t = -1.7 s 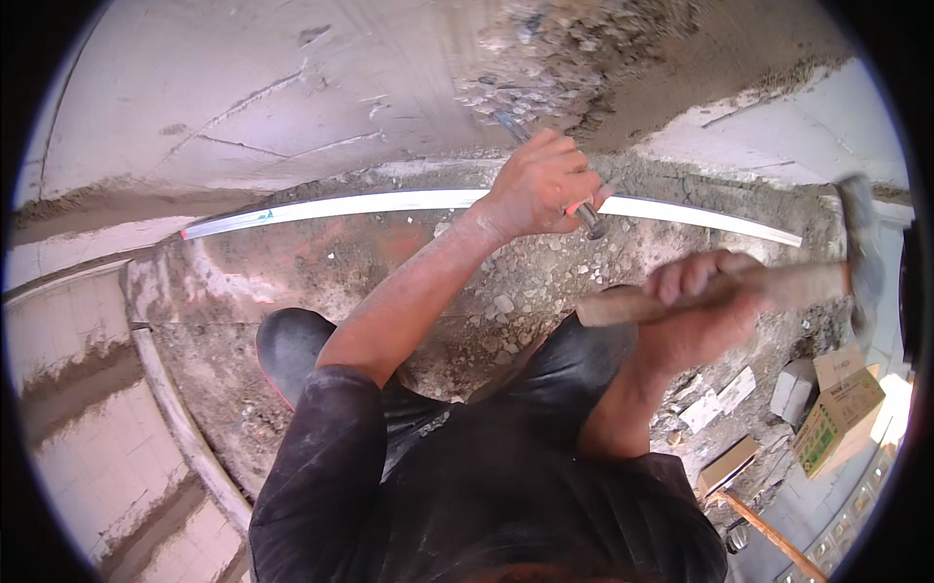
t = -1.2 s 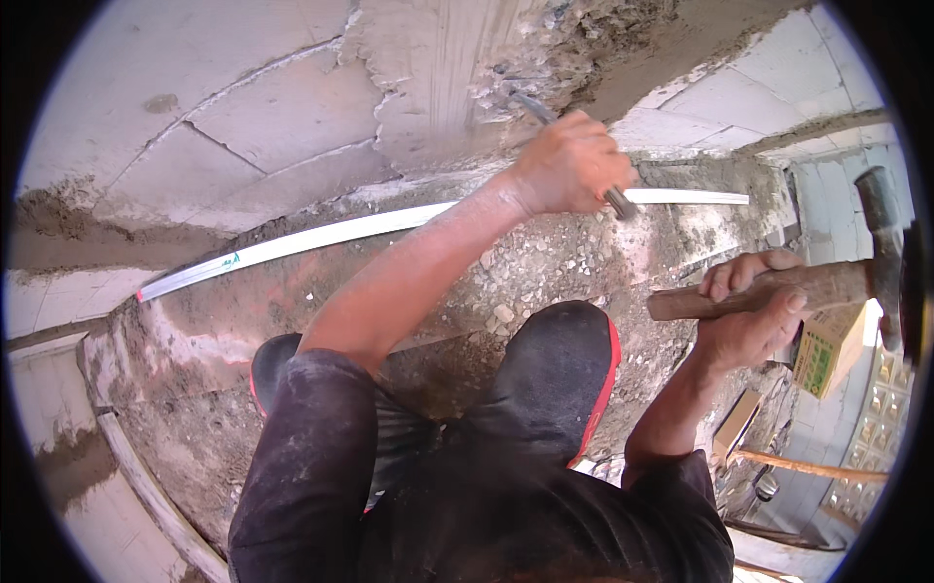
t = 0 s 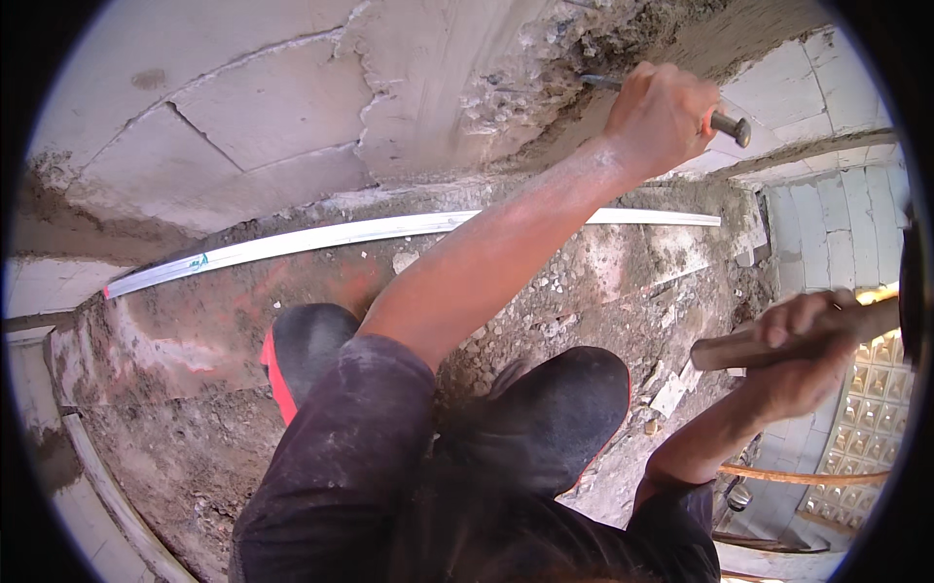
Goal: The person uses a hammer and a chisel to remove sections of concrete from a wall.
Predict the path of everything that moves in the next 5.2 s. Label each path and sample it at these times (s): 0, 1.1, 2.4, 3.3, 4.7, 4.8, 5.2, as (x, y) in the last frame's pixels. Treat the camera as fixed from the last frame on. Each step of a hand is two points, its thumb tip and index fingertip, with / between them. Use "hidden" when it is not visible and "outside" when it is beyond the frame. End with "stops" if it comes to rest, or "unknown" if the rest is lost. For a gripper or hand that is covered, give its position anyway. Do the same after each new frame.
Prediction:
ball-peen hammer with wooden handle: (832, 331) (745, 211) (652, 256) (707, 382) (661, 254) (737, 286) (722, 266)
steel chisel with orange grip: (668, 108) (617, 90) (543, 136) (545, 163) (542, 138) stops
left hand: (713, 125)/(697, 117) (651, 94)/(639, 90) (612, 160)/(602, 158) (590, 175)/(579, 182) (590, 145)/(588, 140) (591, 145)/(588, 138) (597, 137)/(583, 133)
right hand: (854, 336)/(834, 286) (747, 228)/(727, 232) (633, 287)/(621, 287) (678, 351)/(659, 325) (659, 276)/(634, 290) (724, 305)/(693, 290) (718, 281)/(683, 284)

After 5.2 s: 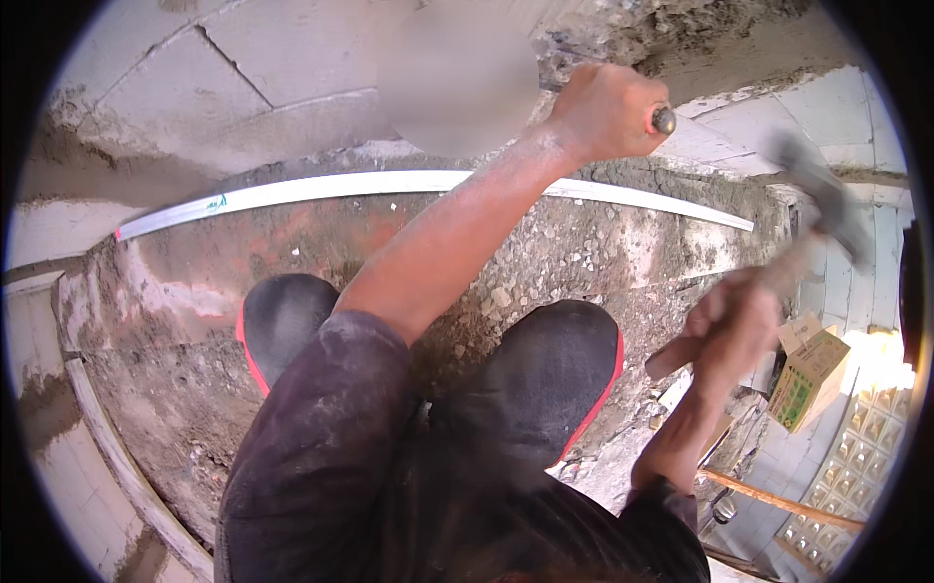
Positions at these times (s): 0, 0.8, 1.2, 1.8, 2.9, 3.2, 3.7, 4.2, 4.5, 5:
ball-peen hammer with wooden handle: (773, 277) (772, 271) (776, 275) (778, 297) (734, 293) (703, 294) (698, 297) (749, 320) (673, 247) (702, 270)
steel chisel with orange grip: (609, 103) (610, 102) (608, 95) (630, 158) (606, 205) (594, 160) (616, 160) (599, 133) (589, 136) (590, 127)
left hand: (665, 120)/(650, 113) (665, 123)/(649, 110) (664, 117)/(645, 103) (674, 178)/(665, 175) (628, 227)/(627, 224) (624, 192)/(623, 187) (636, 190)/(634, 179) (628, 160)/(624, 156) (622, 162)/(615, 154) (623, 154)/(620, 151)
right hand: (768, 291)/(732, 287) (761, 283)/(736, 277) (761, 282)/(734, 290) (779, 297)/(746, 289) (726, 298)/(693, 281) (701, 301)/(669, 292) (699, 303)/(669, 295) (757, 318)/(742, 299) (683, 245)/(661, 247) (705, 267)/(685, 271)

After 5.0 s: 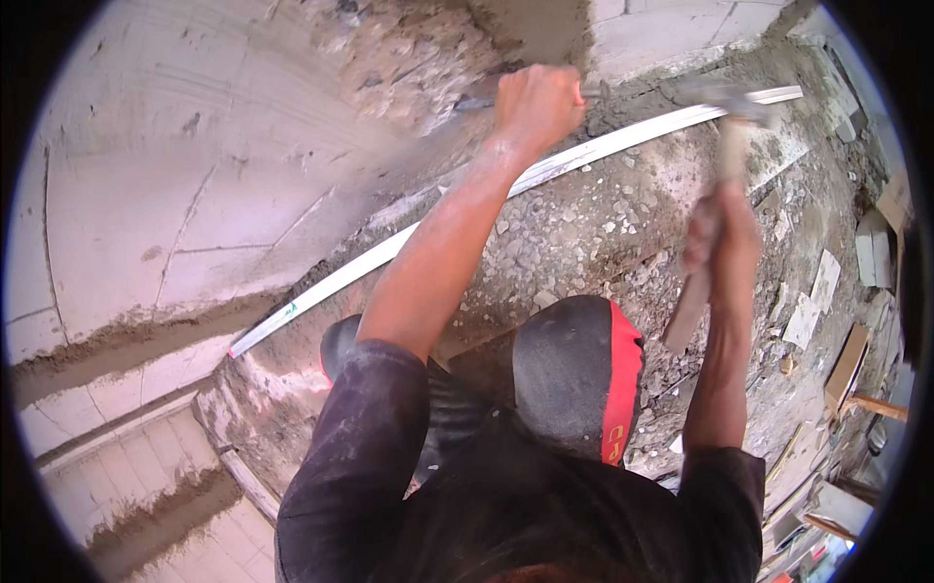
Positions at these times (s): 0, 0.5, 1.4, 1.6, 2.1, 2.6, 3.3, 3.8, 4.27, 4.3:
ball-peen hammer with wooden handle: (727, 187) (766, 178) (671, 158) (745, 163) (675, 211) (745, 184) (873, 264) (796, 206) (869, 282) (870, 318)
steel chisel with orange grip: (527, 98) (538, 83) (528, 79) (530, 82) (526, 119) (501, 105) (489, 82) (549, 122) (519, 104) (522, 103)
left hand: (579, 101)/(573, 100) (587, 84)/(573, 81) (582, 74)/(563, 75) (582, 78)/(563, 77) (575, 110)/(569, 108) (551, 93)/(538, 85) (531, 57)/(513, 65) (595, 110)/(581, 108) (567, 96)/(550, 89) (567, 97)/(551, 90)
right hand: (727, 182)/(708, 198) (766, 150)/(740, 156) (700, 141)/(684, 154) (736, 142)/(714, 157) (676, 218)/(660, 236) (751, 204)/(705, 200) (842, 250)/(782, 172) (770, 219)/(743, 217) (876, 301)/(831, 231) (874, 329)/(833, 249)

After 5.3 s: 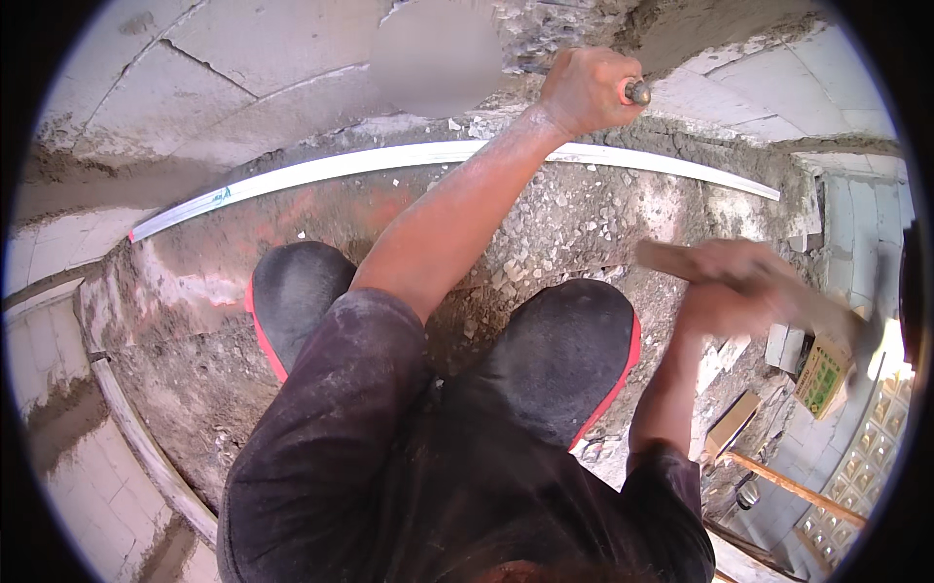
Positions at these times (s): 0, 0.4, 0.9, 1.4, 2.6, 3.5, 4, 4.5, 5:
ball-peen hammer with wooden handle: (788, 296) (814, 318) (733, 314) (657, 214) (666, 193) (669, 212) (708, 256) (778, 328) (759, 315)
steel chisel with orange grip: (591, 80) (586, 100) (566, 98) (565, 95) (564, 82) (525, 106) (583, 109) (577, 96) (570, 102)
left hand: (637, 93)/(621, 85) (628, 107)/(618, 105) (606, 122)/(612, 112) (613, 107)/(606, 101) (616, 93)/(602, 80) (569, 123)/(561, 114) (624, 138)/(620, 127) (622, 123)/(606, 111) (617, 123)/(601, 114)
right hand: (776, 286)/(748, 248) (825, 326)/(802, 274) (689, 288)/(681, 269) (647, 234)/(646, 240) (690, 212)/(672, 218) (658, 220)/(651, 237) (704, 256)/(681, 265) (780, 328)/(752, 294) (748, 304)/(711, 291)

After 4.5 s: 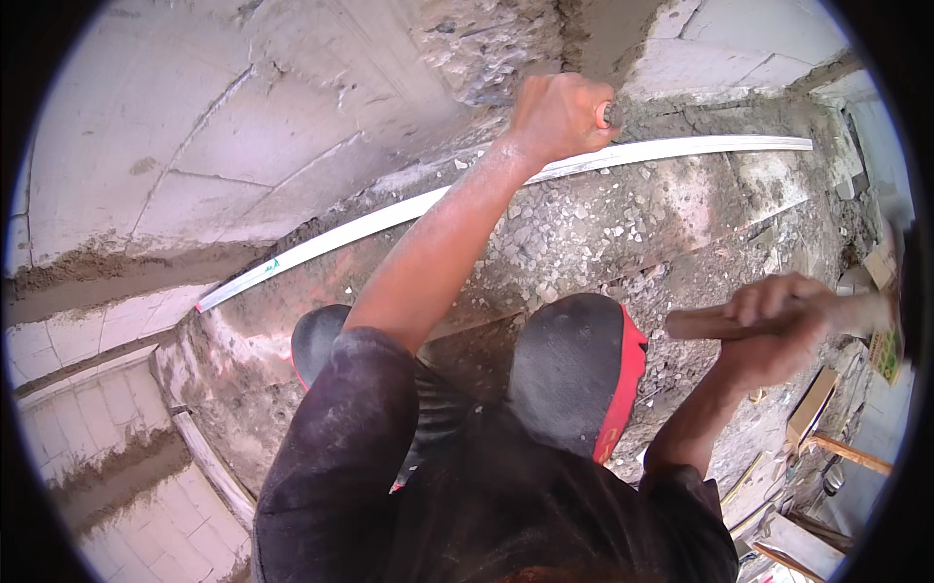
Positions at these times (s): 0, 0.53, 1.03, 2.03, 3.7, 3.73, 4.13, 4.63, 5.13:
ball-peen hammer with wooden handle: (817, 316) (797, 304) (765, 277) (637, 223) (740, 201) (715, 183) (774, 226) (713, 179) (740, 184)
steel chisel with orange grip: (562, 106) (556, 115) (557, 111) (496, 119) (555, 53) (543, 58) (553, 49) (533, 62) (545, 67)
left hand: (615, 121)/(595, 113) (609, 123)/(590, 118) (601, 116)/(587, 113) (544, 134)/(533, 130) (609, 61)/(591, 53) (605, 66)/(586, 58) (602, 47)/(588, 43) (605, 65)/(585, 53) (602, 65)/(586, 55)
right hand: (820, 317)/(784, 281) (783, 292)/(740, 285) (688, 247)/(675, 252) (635, 225)/(627, 246) (781, 233)/(745, 212) (749, 217)/(715, 217) (836, 271)/(796, 250) (731, 196)/(712, 215) (760, 189)/(732, 209)

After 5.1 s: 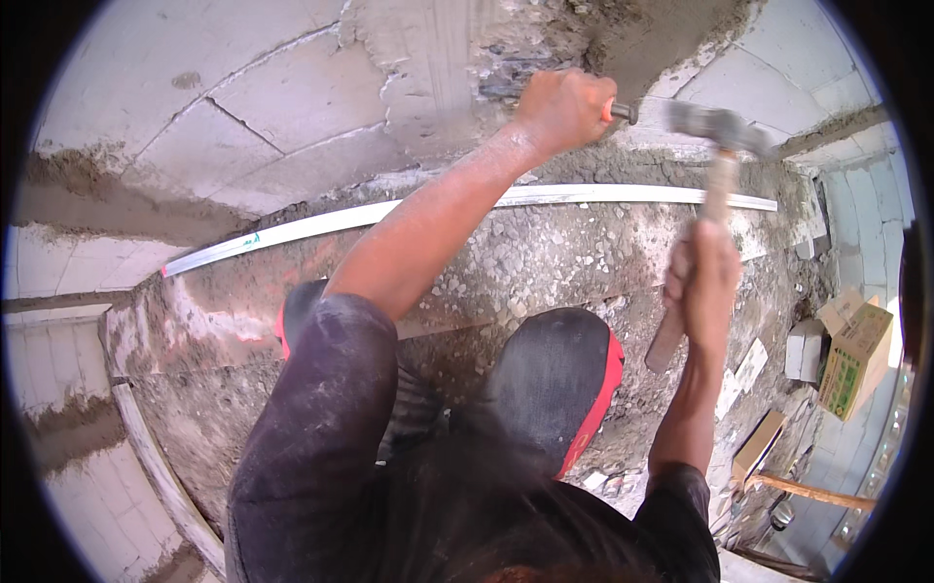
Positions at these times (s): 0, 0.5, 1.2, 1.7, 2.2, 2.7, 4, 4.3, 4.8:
ball-peen hammer with wooden handle: (712, 216) (729, 248) (815, 323) (802, 318) (742, 259) (657, 212) (834, 336) (766, 254) (840, 313)
steel chisel with orange grip: (563, 102) (563, 124) (561, 125) (567, 120) (556, 119) (544, 125) (582, 80) (568, 81) (580, 68)
left hand: (611, 109)/(600, 99) (605, 138)/(597, 132) (600, 136)/(601, 128) (600, 129)/(598, 122) (600, 131)/(596, 121) (585, 138)/(583, 128) (630, 97)/(624, 85) (621, 99)/(614, 85) (635, 85)/(621, 71)
right hand: (729, 219)/(703, 236) (726, 237)/(702, 254) (832, 324)/(814, 286) (809, 321)/(786, 282) (727, 239)/(700, 237) (669, 217)/(660, 239) (834, 318)/(810, 297) (771, 255)/(732, 252) (844, 291)/(812, 259)

